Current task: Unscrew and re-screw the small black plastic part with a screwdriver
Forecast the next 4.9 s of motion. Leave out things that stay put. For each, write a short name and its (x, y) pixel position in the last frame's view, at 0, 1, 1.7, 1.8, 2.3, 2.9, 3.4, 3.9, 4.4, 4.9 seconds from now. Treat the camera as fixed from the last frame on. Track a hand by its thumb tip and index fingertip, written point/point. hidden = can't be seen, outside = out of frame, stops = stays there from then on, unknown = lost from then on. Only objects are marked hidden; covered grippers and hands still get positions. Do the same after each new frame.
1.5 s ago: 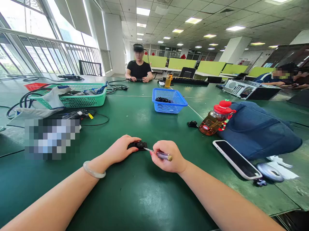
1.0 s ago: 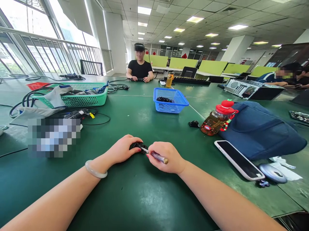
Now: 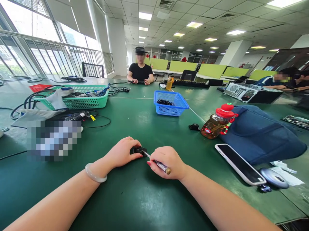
silver screwdriver with brass cap: (158, 164) (158, 149) (160, 151) (160, 154) (157, 153) (155, 166) (155, 168) (150, 168) (149, 168) (150, 163)
right hand: (150, 162)/(153, 163) (152, 149)/(151, 150) (152, 153)/(153, 154) (153, 155)/(152, 154) (150, 155)/(150, 154) (147, 166)/(152, 165) (147, 165)/(153, 166) (142, 168)/(150, 167) (141, 168)/(149, 167) (142, 162)/(150, 161)

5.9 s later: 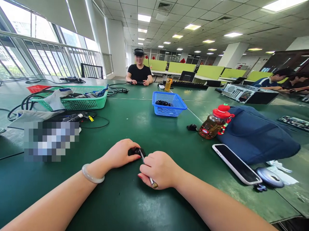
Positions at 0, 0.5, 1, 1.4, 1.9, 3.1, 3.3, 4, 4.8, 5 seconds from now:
silver screwdriver with brass cap: (148, 170) (151, 165) (146, 169) (151, 165) (144, 168) (150, 167) (149, 166) (149, 160) (149, 163) (147, 162)
right hand: (141, 174)/(149, 171) (145, 167)/(149, 167) (139, 171)/(147, 170) (144, 168)/(148, 168) (138, 170)/(145, 169) (143, 171)/(151, 171) (141, 170)/(149, 169) (144, 164)/(144, 159) (141, 170)/(144, 164) (141, 168)/(145, 161)

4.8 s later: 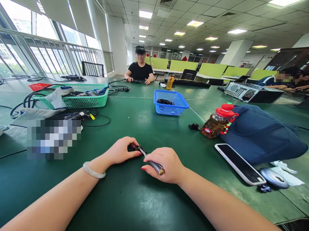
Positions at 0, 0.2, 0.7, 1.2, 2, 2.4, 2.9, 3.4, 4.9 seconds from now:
silver screwdriver with brass cap: (151, 161) (149, 160) (153, 156) (152, 158) (155, 157) (153, 155) (152, 157) (156, 152) (154, 156)
right hand: (143, 168)/(146, 162) (143, 166)/(146, 159) (146, 159)/(148, 161) (151, 162)/(145, 159) (155, 161)/(148, 159) (150, 158)/(145, 156) (148, 156)/(147, 158) (152, 149)/(148, 153) (151, 163)/(149, 159)

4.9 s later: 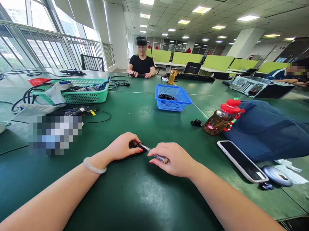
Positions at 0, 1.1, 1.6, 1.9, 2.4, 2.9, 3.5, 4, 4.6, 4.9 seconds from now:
silver screwdriver with brass cap: (155, 154) (157, 157) (156, 156) (155, 156) (156, 160) (158, 157) (162, 139) (162, 144) (155, 145) (162, 141)
right hand: (151, 161)/(149, 157) (157, 161)/(152, 159) (152, 161)/(149, 157) (152, 161)/(151, 159) (148, 170)/(155, 169) (151, 161)/(155, 163) (165, 127)/(163, 141) (161, 138)/(161, 151) (154, 142)/(153, 150) (164, 132)/(161, 146)

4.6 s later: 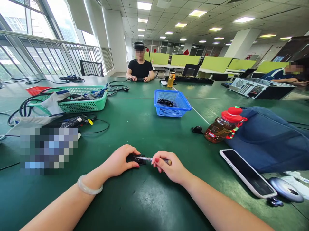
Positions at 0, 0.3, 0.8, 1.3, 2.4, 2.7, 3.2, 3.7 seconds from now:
silver screwdriver with brass cap: (155, 160) (162, 156) (161, 157) (162, 155) (153, 162) (163, 158) stops
right hand: (154, 159)/(153, 165) (165, 147)/(162, 160) (164, 149)/(161, 162) (166, 145)/(163, 157) (161, 151)/(158, 164) (167, 145)/(165, 161) (165, 148)/(163, 162) (168, 147)/(166, 161)

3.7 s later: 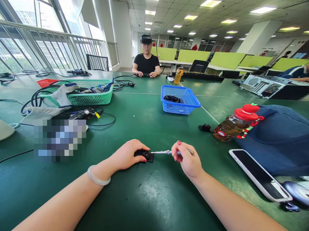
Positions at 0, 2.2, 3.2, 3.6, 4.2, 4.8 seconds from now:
silver screwdriver with brass cap: (172, 152) hidden (159, 172) (165, 166) (157, 176) (148, 171)
small black plastic part: (145, 155) (144, 153) (144, 152) (144, 155) (141, 153) (137, 151)
left hand: (147, 159)/(150, 151) (146, 156)/(147, 149) (145, 157)/(146, 150) (147, 160)/(147, 152) (145, 157)/(146, 151) (141, 157)/(141, 148)
right hand: (177, 142)/(173, 156) (234, 137)/(216, 133) (154, 177)/(155, 175) (162, 171)/(160, 169) (150, 184)/(153, 173) (141, 177)/(146, 171)

